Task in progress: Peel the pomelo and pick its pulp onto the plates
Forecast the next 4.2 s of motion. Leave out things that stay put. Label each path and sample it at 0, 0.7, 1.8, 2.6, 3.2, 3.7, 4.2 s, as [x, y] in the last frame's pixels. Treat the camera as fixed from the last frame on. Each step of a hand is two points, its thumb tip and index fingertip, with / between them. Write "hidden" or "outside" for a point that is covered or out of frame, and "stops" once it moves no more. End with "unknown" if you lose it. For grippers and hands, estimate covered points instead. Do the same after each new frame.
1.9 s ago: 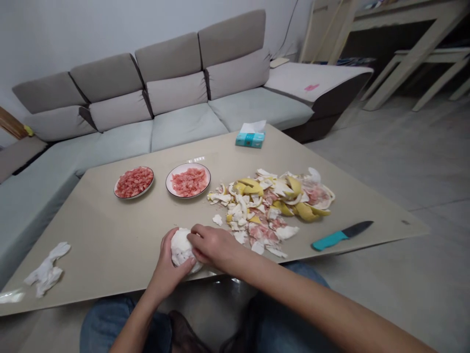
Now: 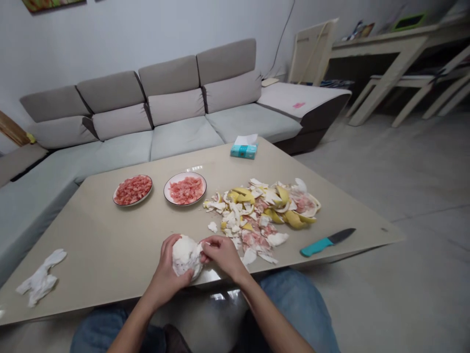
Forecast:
white pith-covered pomelo: [187, 257] [182, 258] [178, 253] stops
left hand: [190, 266]/[182, 237] [182, 268]/[173, 237] [180, 263]/[176, 239] [177, 264]/[169, 239] [176, 259]/[169, 235] stops
right hand: [202, 242]/[199, 246] [205, 244]/[200, 235] [191, 258]/[188, 255] [223, 219]/[216, 213] [186, 261]/[186, 254] [190, 257]/[187, 256] [192, 257]/[189, 256]

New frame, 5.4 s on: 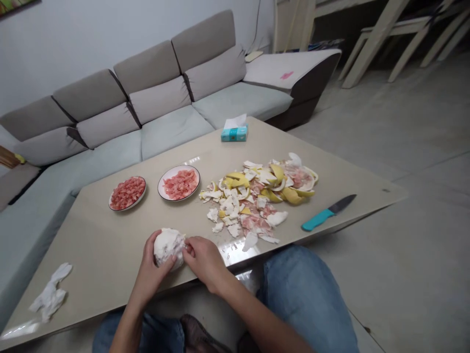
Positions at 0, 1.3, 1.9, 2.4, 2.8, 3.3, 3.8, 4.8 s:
right hand: [184, 251]/[184, 252] [186, 245]/[184, 246] [220, 210]/[215, 209] [179, 247]/[177, 243] [184, 237]/[181, 239] [180, 243]/[178, 242] [195, 227]/[189, 228] [177, 243]/[180, 245]

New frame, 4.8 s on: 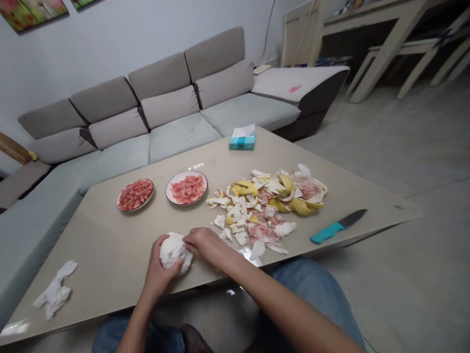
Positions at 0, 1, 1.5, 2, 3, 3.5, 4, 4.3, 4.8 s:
white pith-covered pomelo: [175, 253] [176, 255] [175, 254] [176, 254] [185, 256] stops
left hand: [179, 258]/[168, 238] [178, 261]/[167, 240] [178, 262]/[168, 240] [178, 261]/[168, 238] [190, 268]/[178, 236] stops
right hand: [185, 246]/[188, 249] [220, 216]/[214, 214] [191, 245]/[189, 249] [228, 212]/[218, 209] [195, 259]/[192, 251] [193, 256]/[191, 250] [191, 252]/[192, 253] [190, 251]/[192, 256] [226, 221]/[221, 215]

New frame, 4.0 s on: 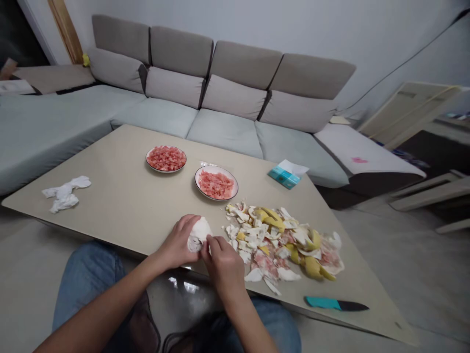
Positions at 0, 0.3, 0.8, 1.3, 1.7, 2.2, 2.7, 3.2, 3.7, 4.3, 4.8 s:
right hand: [209, 240]/[207, 240] [209, 239]/[206, 242] [252, 234]/[246, 225] [212, 242]/[206, 235] [212, 235]/[210, 240] [250, 229]/[245, 230] [212, 243]/[208, 235] [211, 237]/[207, 238] [254, 229]/[246, 225] [211, 236]/[210, 241] [213, 234]/[211, 237]

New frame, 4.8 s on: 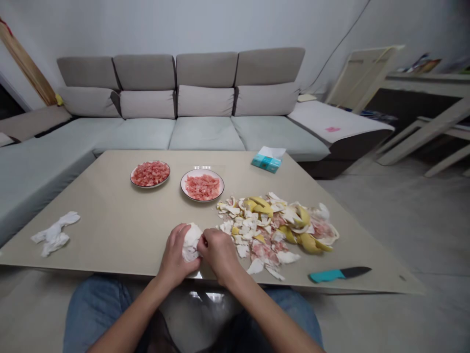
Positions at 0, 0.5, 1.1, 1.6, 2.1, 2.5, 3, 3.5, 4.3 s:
right hand: [204, 238]/[203, 241] [206, 236]/[204, 239] [259, 222]/[254, 222] [202, 243]/[201, 243] [203, 240]/[200, 241] [203, 242]/[203, 245] [237, 222]/[230, 222] [202, 243]/[202, 243] [203, 239]/[202, 238]

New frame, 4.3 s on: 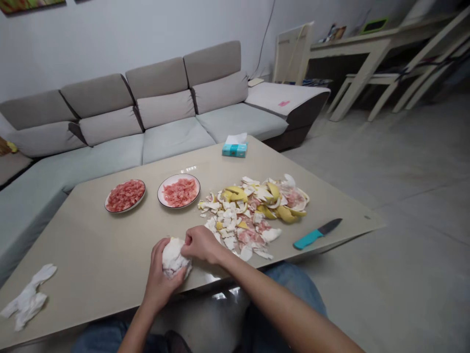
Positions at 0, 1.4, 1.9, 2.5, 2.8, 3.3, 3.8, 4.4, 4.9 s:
right hand: [187, 249]/[186, 249] [183, 253]/[179, 251] [180, 248]/[179, 247] [203, 225]/[200, 227] [226, 213]/[217, 206] [180, 248]/[179, 248] [175, 244]/[174, 244] [180, 250]/[179, 250] [183, 246]/[178, 244]

